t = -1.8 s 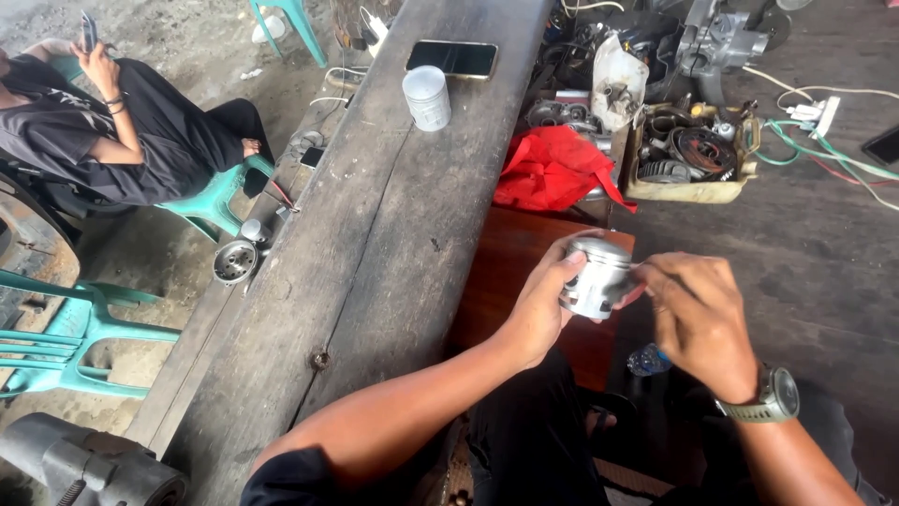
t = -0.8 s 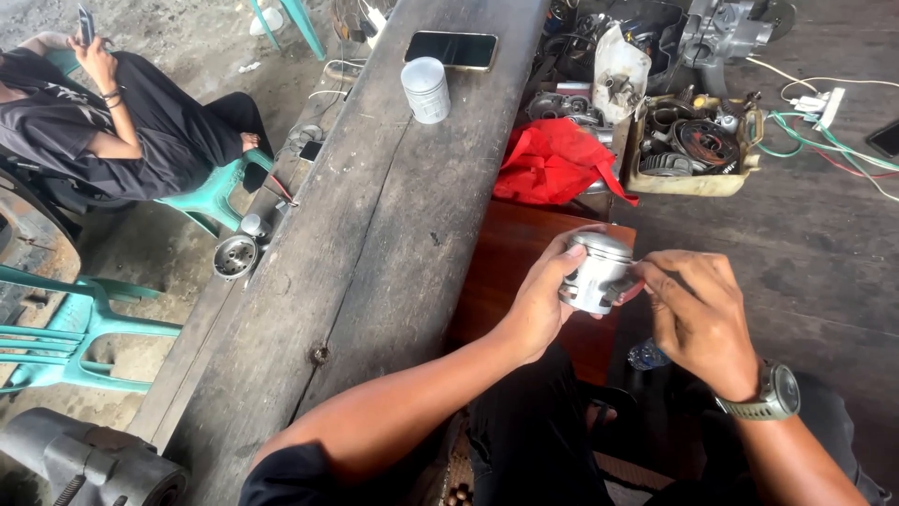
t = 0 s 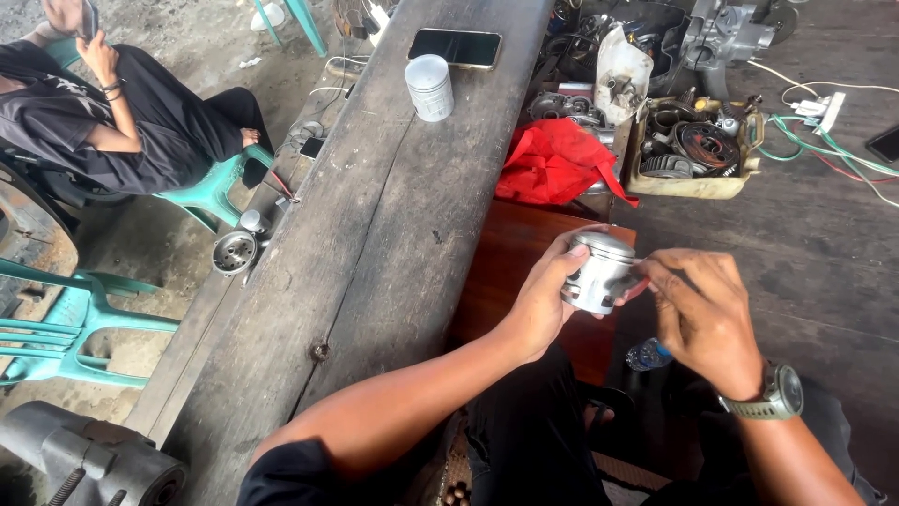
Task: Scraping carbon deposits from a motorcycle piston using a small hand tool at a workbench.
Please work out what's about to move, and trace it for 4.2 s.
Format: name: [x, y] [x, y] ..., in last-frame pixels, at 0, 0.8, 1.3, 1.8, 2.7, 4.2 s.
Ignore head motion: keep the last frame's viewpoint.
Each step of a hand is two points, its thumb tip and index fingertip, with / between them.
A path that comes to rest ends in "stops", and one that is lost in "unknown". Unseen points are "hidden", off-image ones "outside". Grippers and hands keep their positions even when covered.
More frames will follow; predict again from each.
shiny silver piston: [598, 273] [596, 271] [598, 267] [543, 222] [572, 232] [604, 264]
red toothbrush: [636, 268] [642, 264] [649, 253] [593, 87] [660, 233] [649, 275]
left hand: [585, 249]/[607, 231] [584, 248]/[604, 232] [587, 247]/[603, 223] [524, 205]/[535, 193] [547, 211]/[587, 215] [587, 244]/[599, 230]
right hand: [664, 277]/[642, 271] [670, 283]/[642, 266] [672, 266]/[652, 250] [598, 98]/[598, 78] [667, 256]/[652, 230] [659, 281]/[652, 273]

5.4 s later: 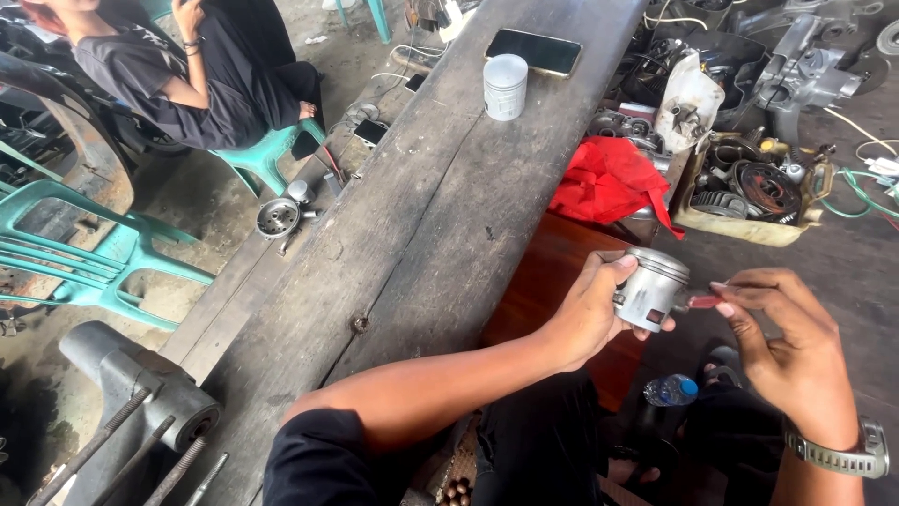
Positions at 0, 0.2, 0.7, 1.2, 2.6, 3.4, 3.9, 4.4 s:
shiny silver piston: [650, 290] [651, 291] [653, 292] [649, 292] [652, 298] [657, 310] [655, 304] [657, 301]
red toothbrush: [714, 301] [709, 308] [704, 312] [709, 311] [721, 315] [723, 328] [717, 324] [712, 328]
left hand: [634, 259]/[629, 270] [634, 260]/[646, 267] [637, 261]/[626, 271] [632, 262]/[626, 271] [633, 266]/[628, 276] [639, 276]/[633, 283] [658, 289]/[638, 278] [655, 287]/[652, 278]
right hand: [726, 307]/[717, 295] [723, 311]/[713, 300] [718, 315]/[708, 304] [724, 312]/[712, 298] [738, 316]/[726, 303] [737, 327]/[727, 319] [732, 321]/[724, 313] [731, 329]/[719, 317]

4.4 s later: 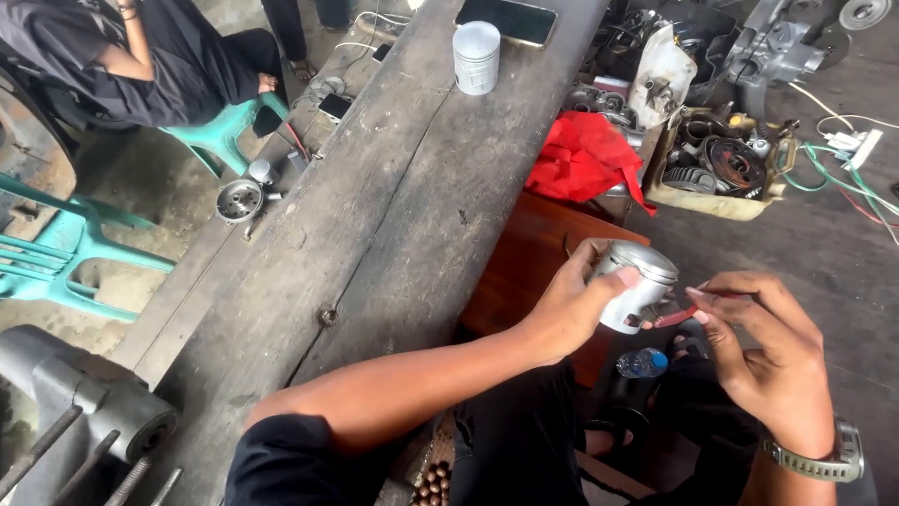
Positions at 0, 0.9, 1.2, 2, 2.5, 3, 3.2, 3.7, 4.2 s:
shiny silver piston: [634, 287] [635, 292] [632, 290] [627, 286] [627, 289] [628, 288] [628, 278] [619, 256] [612, 247]
red toothbrush: [688, 312] [705, 305] [702, 307] [692, 309] [698, 303] [700, 295] [680, 303] [670, 252] [675, 248]
left hand: [631, 274]/[628, 263] [635, 278]/[650, 239] [635, 274]/[652, 240] [637, 283]/[647, 235] [627, 273]/[645, 237] [620, 268]/[643, 232] [622, 263]/[645, 221] [597, 241]/[622, 202] [597, 230]/[615, 192]
right hand: [707, 312]/[695, 300] [720, 304]/[710, 294] [717, 305]/[707, 298] [710, 308]/[697, 300] [703, 307]/[697, 292] [710, 299]/[702, 283] [686, 304]/[670, 302] [672, 266]/[666, 259] [678, 265]/[674, 259]

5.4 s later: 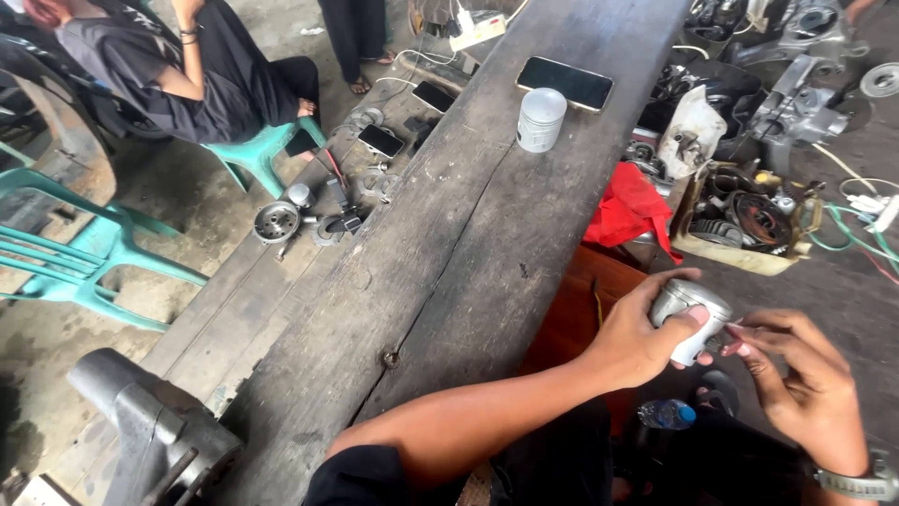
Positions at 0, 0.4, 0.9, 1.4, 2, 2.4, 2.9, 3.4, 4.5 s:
shiny silver piston: [691, 320] [689, 320] [690, 322] [689, 327] [696, 333] [698, 339] [702, 345] [702, 352] [703, 359]
red toothbrush: [733, 346] [744, 332] [743, 337] [741, 341] [745, 351] [747, 356] [746, 366] [746, 377] [766, 372]
left hand: [700, 318]/[703, 279] [697, 315]/[704, 283] [698, 316]/[698, 277] [704, 322]/[701, 283] [696, 319]/[705, 283] [697, 321]/[708, 289] [697, 326]/[717, 295] [691, 330]/[718, 306] [695, 338]/[722, 312]
right hand: [739, 349]/[731, 339] [759, 333]/[742, 314] [746, 334]/[739, 323] [749, 346]/[740, 328] [752, 351]/[745, 334] [753, 356]/[746, 339] [761, 367]/[746, 350] [765, 379]/[749, 364] [779, 373]/[768, 356]

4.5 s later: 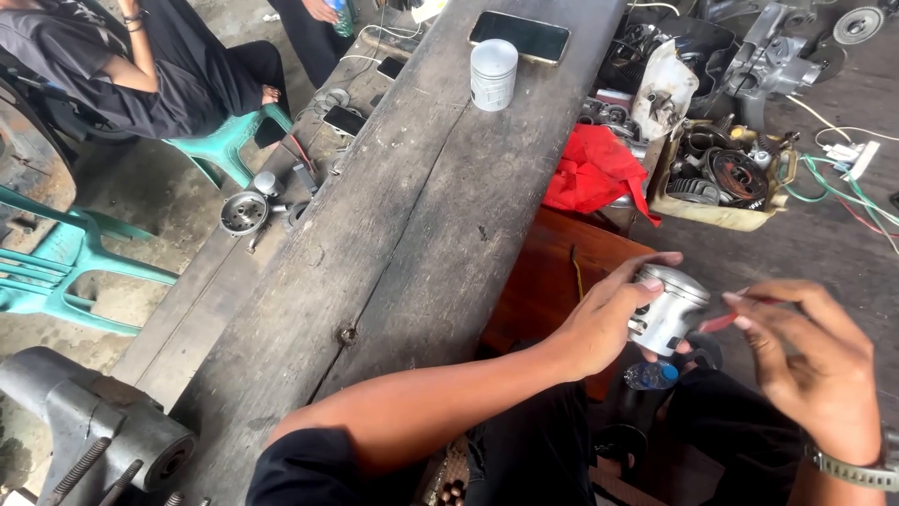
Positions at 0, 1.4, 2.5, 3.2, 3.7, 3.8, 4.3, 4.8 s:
red toothbrush: [730, 318] [736, 317] [739, 315] [711, 332] [745, 308] [719, 320] [742, 312] [738, 310]
left hand: [657, 288]/[684, 260] [652, 283]/[680, 262] [654, 281]/[682, 264] [652, 281]/[681, 259] [668, 291]/[666, 252] [665, 280]/[670, 254] [648, 276]/[658, 238] [647, 280]/[672, 251]
right hand: [743, 318]/[731, 301] [752, 320]/[737, 302] [758, 314]/[740, 299] [734, 334]/[714, 316] [756, 316]/[749, 297] [735, 334]/[728, 313] [759, 318]/[745, 306] [761, 317]/[745, 309]

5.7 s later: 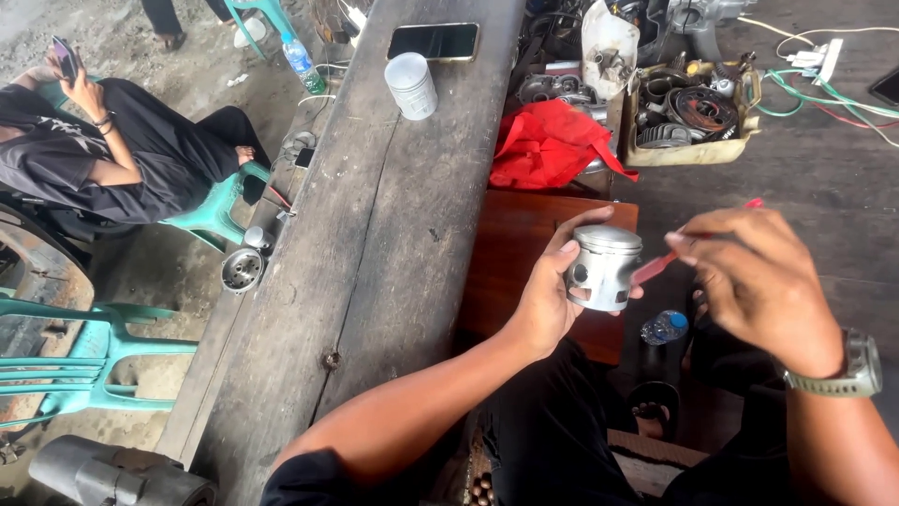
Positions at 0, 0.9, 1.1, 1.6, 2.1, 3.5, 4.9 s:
right hand: [704, 255]/[677, 248] [691, 270]/[666, 264] [698, 258]/[674, 251] [708, 250]/[680, 242] [689, 267]/[664, 263] [700, 257]/[680, 259] [692, 256]/[673, 258]

